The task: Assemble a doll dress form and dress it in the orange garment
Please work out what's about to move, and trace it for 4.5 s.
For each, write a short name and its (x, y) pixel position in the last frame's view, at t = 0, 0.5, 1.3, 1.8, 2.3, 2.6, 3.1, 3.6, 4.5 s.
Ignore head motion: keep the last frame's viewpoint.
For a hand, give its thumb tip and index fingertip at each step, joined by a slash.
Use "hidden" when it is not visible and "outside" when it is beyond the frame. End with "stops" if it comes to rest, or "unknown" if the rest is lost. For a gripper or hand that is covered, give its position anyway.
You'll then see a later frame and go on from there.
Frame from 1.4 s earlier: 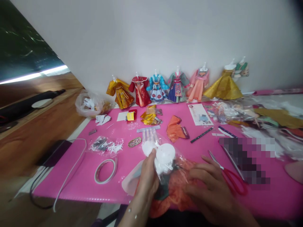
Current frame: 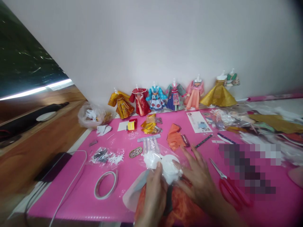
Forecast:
clear plastic packaging bag: (165, 166) (165, 159) (166, 155) (165, 155) (163, 153) (163, 152) (159, 152) (159, 153) (149, 152)
white dress form front half: (156, 163) (162, 156) (168, 154) (173, 154) (172, 154) (171, 152) (171, 153) (174, 154) (177, 151)
white slotted dress form back half: (160, 167) (163, 160) (169, 157) (174, 157) (173, 157) (172, 155) (172, 157) (175, 157) (178, 153)
round white stand base: (170, 164) (173, 161) (177, 155) (181, 155) (181, 154) (181, 152) (180, 153) (182, 153) (189, 149)
white plastic stand rod: hidden hidden hidden (159, 147) (157, 145) (156, 147) (154, 145) (156, 147) (148, 144)
left hand: (163, 161)/(165, 159) (166, 159)/(167, 159) (163, 152)/(164, 153) (156, 152)/(159, 149) (149, 151)/(153, 146) (156, 152)/(160, 152) (161, 151)/(157, 150) (159, 152)/(160, 153) (149, 151)/(148, 145)
right hand: (178, 176)/(174, 164) (181, 169)/(177, 159) (185, 162)/(183, 155) (190, 161)/(186, 155) (189, 160)/(186, 153) (186, 157)/(184, 152) (185, 159)/(184, 154) (189, 161)/(187, 155) (193, 155)/(191, 153)

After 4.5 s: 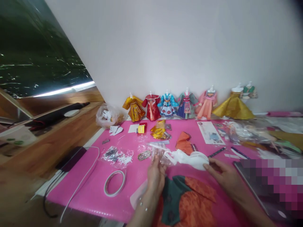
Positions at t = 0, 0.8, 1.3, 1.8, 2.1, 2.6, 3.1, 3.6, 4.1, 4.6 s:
clear plastic packaging bag: (159, 156) (159, 155) (166, 161) (166, 160) (161, 159) (165, 165) (178, 170) (176, 173) (178, 175) (179, 174)
round white stand base: (200, 158) (194, 160) (199, 159) stops
white plastic stand rod: (159, 148) (158, 146) (164, 153) (166, 154) (160, 154) (162, 157) (173, 160) (172, 161) (172, 166) (174, 174)
small white paper strip: (170, 158) (173, 159) (184, 169) (186, 173) (208, 161) (240, 145) hidden hidden hidden hidden
left hand: (159, 154)/(158, 148) (156, 155)/(157, 148) (167, 162)/(165, 154) (172, 166)/(169, 157) (164, 163)/(163, 155) (164, 168)/(164, 157) (176, 170)/(173, 159) (176, 181)/(171, 163) (169, 174)/(172, 164) (169, 169)/(171, 166)
right hand: (204, 164)/(202, 162) (197, 158)/(197, 165) (197, 167)/(195, 169) (189, 174)/(190, 177) (208, 164)/(207, 167) (247, 148)/(240, 146) (210, 188)/(203, 188) (201, 185)/(194, 174) (195, 182)/(191, 176) (196, 185)/(192, 182)

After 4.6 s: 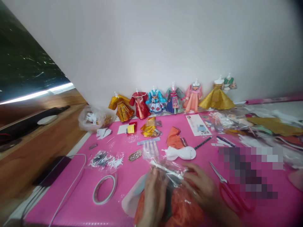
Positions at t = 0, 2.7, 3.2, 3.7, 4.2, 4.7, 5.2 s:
clear plastic packaging bag: (168, 172) (85, 119) (88, 118) hidden hidden hidden hidden
white dress form front half: (179, 153) (179, 153) (179, 153) (179, 153) (178, 152) (184, 171) (172, 158)
white slotted dress form back half: (179, 155) (179, 155) (179, 155) (179, 155) (180, 154) (184, 173) hidden
white plastic stand rod: (167, 170) hidden (194, 148) stops
left hand: (157, 168)/(160, 165) (93, 118)/(90, 117) (92, 127)/(89, 124) (125, 121)/(126, 122) (174, 157)/(180, 151) (180, 178)/(188, 169) (159, 189)/(157, 175)

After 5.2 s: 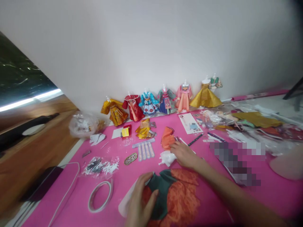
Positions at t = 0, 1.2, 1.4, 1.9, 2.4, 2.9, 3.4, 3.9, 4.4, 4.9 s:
white dress form front half: (168, 158) (189, 167) (188, 180) (187, 181) (188, 185) (188, 188) (177, 196) (182, 211) (167, 194) (168, 197)
white slotted dress form back half: hidden (148, 188) (163, 193) (167, 201) (167, 207) (158, 200) (163, 198) (171, 213) (158, 194) (158, 197)
left hand: (154, 190)/(152, 176) (157, 192)/(147, 175) (167, 214)/(165, 199) (169, 225)/(162, 209) (157, 199)/(163, 177) (166, 201)/(157, 179) (175, 210)/(160, 182) (175, 208)/(184, 196) (155, 177)/(162, 173) (143, 180)/(159, 173)
right hand: (177, 154)/(172, 155) (174, 177)/(175, 175) (175, 183)/(176, 184) (170, 197)/(176, 191) (172, 211)/(175, 196) (172, 198)/(167, 187) (165, 222)/(162, 207) (173, 223)/outside (167, 219)/(167, 191) (169, 223)/(166, 195)

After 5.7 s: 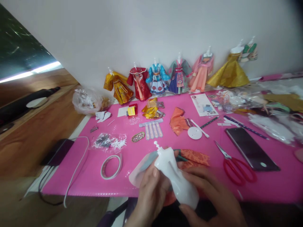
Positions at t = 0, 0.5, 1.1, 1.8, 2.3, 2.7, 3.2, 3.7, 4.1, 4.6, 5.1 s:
white dress form front half: (177, 177) (177, 176) (180, 176) (180, 177) (180, 174) (175, 169) (177, 180) (177, 184) (179, 185) (184, 191) (185, 188)
white slotted dress form back half: (175, 179) (173, 180) (175, 180) (177, 181) (176, 177) (171, 171) (177, 188) (176, 191) (178, 192) (181, 197) (182, 193)
left hand: (158, 167)/(170, 154) (164, 174)/(163, 154) (171, 179)/(166, 156) (175, 179)/(167, 156) (174, 173)/(167, 152) (179, 175)/(170, 154) (175, 195)/(171, 172) (175, 205)/(172, 179) (180, 209)/(174, 183) (194, 216)/(185, 191) (190, 207)/(184, 185)
right hand: (183, 201)/(185, 176) (189, 197)/(183, 175) (190, 200)/(185, 178) (189, 198)/(184, 178) (187, 196)/(182, 176) (181, 198)/(180, 180) (183, 187)/(181, 174) (183, 198)/(183, 189) (188, 194)/(186, 184) (186, 199)/(184, 189) (188, 199)/(183, 183)

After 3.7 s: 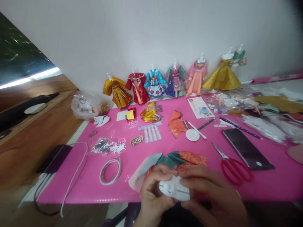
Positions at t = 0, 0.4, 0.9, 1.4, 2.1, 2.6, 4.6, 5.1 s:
white dress form front half: (176, 185) (178, 186) (183, 191) (183, 188) (180, 187) (168, 172) (180, 181) (178, 173)
white slotted dress form back half: (175, 192) (177, 193) (180, 197) (181, 193) (181, 193) (167, 175) (179, 184) (177, 176)
left hand: (174, 206)/(171, 180) (180, 209)/(173, 184) (193, 215)/(184, 191) (189, 207)/(182, 185) (176, 194)/(171, 180) (153, 161)/(153, 156) (187, 194)/(187, 174) (194, 195)/(191, 172)
right hand: (182, 197)/(182, 189) (186, 194)/(184, 184) (185, 198)/(182, 189) (186, 198)/(182, 183) (185, 187)/(184, 180) (184, 179)/(180, 165) unknown

